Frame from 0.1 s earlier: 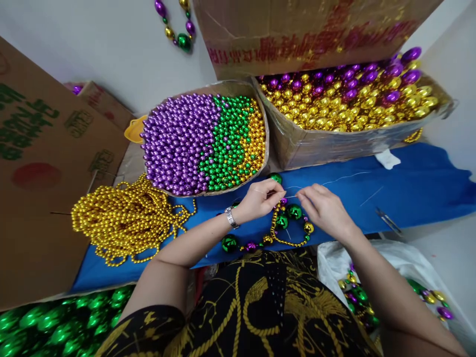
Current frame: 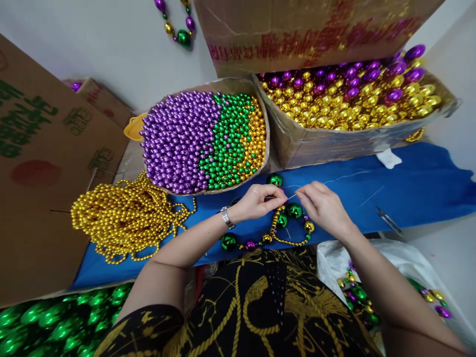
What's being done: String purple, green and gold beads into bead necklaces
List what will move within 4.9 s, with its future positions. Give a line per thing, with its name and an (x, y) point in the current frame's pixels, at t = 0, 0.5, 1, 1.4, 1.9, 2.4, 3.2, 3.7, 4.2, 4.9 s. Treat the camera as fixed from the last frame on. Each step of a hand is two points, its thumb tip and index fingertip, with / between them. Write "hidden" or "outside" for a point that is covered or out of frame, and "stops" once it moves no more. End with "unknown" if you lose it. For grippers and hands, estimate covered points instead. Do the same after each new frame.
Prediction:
purple, green and gold bead necklace: (277, 220) (267, 218) (263, 216) (261, 214) (260, 213) (263, 214) (265, 210) (264, 213) (266, 213) (267, 216)
left hand: (286, 199)/(285, 202) (266, 199)/(265, 203) (265, 196)/(265, 200) (258, 197)/(256, 202) (257, 191)/(255, 192) (253, 194)/(260, 199) (246, 195)/(244, 203) (242, 196)/(236, 205) (254, 188)/(259, 188) (251, 187)/(254, 193)
right hand: (297, 193)/(295, 197) (280, 186)/(279, 185) (270, 182)/(270, 186) (269, 182)/(272, 189) (263, 186)/(262, 190) (263, 184)/(264, 186) (279, 180)/(281, 187) (280, 181)/(289, 190) (275, 189)/(274, 191) (258, 194)/(252, 192)

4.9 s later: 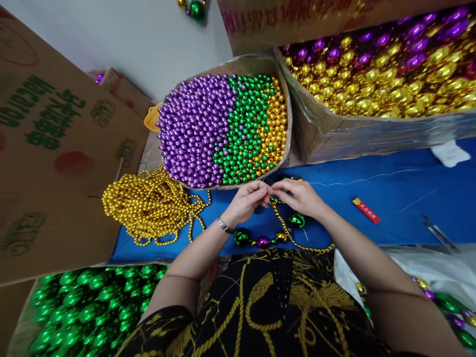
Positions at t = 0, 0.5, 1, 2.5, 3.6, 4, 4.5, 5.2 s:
purple, green and gold bead necklace: (284, 220) (285, 221) (282, 219) (281, 220) (280, 219) (280, 217) (285, 218) (308, 227)
left hand: (268, 187)/(271, 193) (272, 190)/(272, 196) (270, 191)/(274, 193) (268, 184)/(268, 190) (267, 186)/(268, 191) (256, 185)/(252, 195) (271, 194)/(270, 200) (310, 206)/(316, 186)
right hand: (275, 193)/(268, 191) (270, 197)/(264, 196) (286, 197)/(284, 198) (271, 197)/(272, 197) (277, 198)/(274, 196) (314, 177)/(306, 186) (290, 195)/(292, 191) (359, 152)/(344, 166)

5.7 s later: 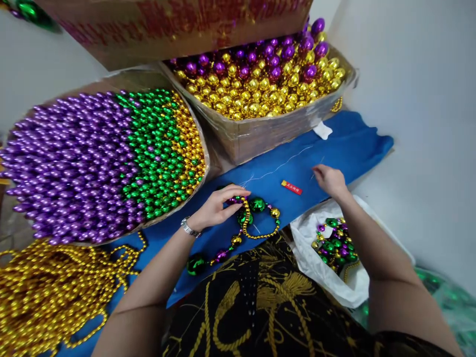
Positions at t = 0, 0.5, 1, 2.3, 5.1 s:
metal thread snips: (317, 175) (331, 179) (245, 193) hidden (290, 196)
red lighter: (292, 187) (292, 187) (292, 187) (255, 185) (292, 183)
left hand: (243, 205)/(251, 195) (241, 200)/(245, 185) (242, 204)/(247, 184) (241, 204)/(242, 174) unknown
right hand: (314, 171)/(311, 169) (327, 179)/(323, 177) (248, 195)/(248, 200) (253, 189)/(254, 191) unknown

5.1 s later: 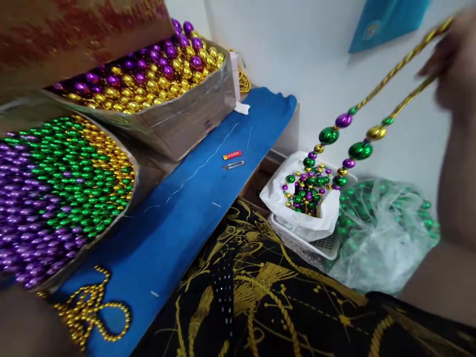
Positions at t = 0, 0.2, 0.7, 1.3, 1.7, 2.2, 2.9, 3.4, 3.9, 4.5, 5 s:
purple, green and gold bead necklace: hidden (316, 177) (302, 172) (302, 172) (302, 172) (302, 172) hidden hidden hidden hidden hidden
long strand of small gold beads: (86, 309) (86, 309) (86, 309) (86, 309) (86, 309) (86, 309) outside outside (109, 295) (101, 289) (108, 280)
looped white thread: hidden hidden (161, 200) (175, 195) (199, 194) (185, 208) (185, 217) (187, 217) (156, 207) (159, 211) (161, 214)

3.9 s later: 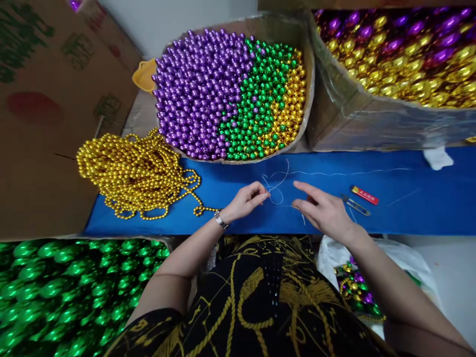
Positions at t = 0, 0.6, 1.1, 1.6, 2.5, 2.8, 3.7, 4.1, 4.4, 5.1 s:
long strand of small gold beads: (208, 209) (215, 209) (216, 203) (215, 206) (216, 206) (214, 211) (266, 193) (262, 193) (259, 195) (277, 188)
looped white thread: (277, 184) (278, 190) (278, 195) (278, 193) (275, 185) (278, 193) (277, 196) (292, 191) (306, 186) (346, 172)
left hand: (270, 195)/(263, 198) (287, 196)/(290, 186) (277, 187)/(274, 189) (282, 191)/(276, 195) (279, 191)/(279, 192) (281, 189)/(277, 193) (266, 196)/(268, 180) (250, 200)/(258, 186) (219, 202)/(221, 199) (219, 183)/(225, 174)
right hand: (300, 204)/(292, 204) (304, 188)/(287, 192) (289, 194)/(280, 188) (279, 197)/(277, 189) (280, 192)/(277, 187) (289, 178)/(285, 187) (288, 187)/(274, 179) (300, 181)/(287, 182) (316, 189)/(301, 181) (399, 158)/(379, 151)

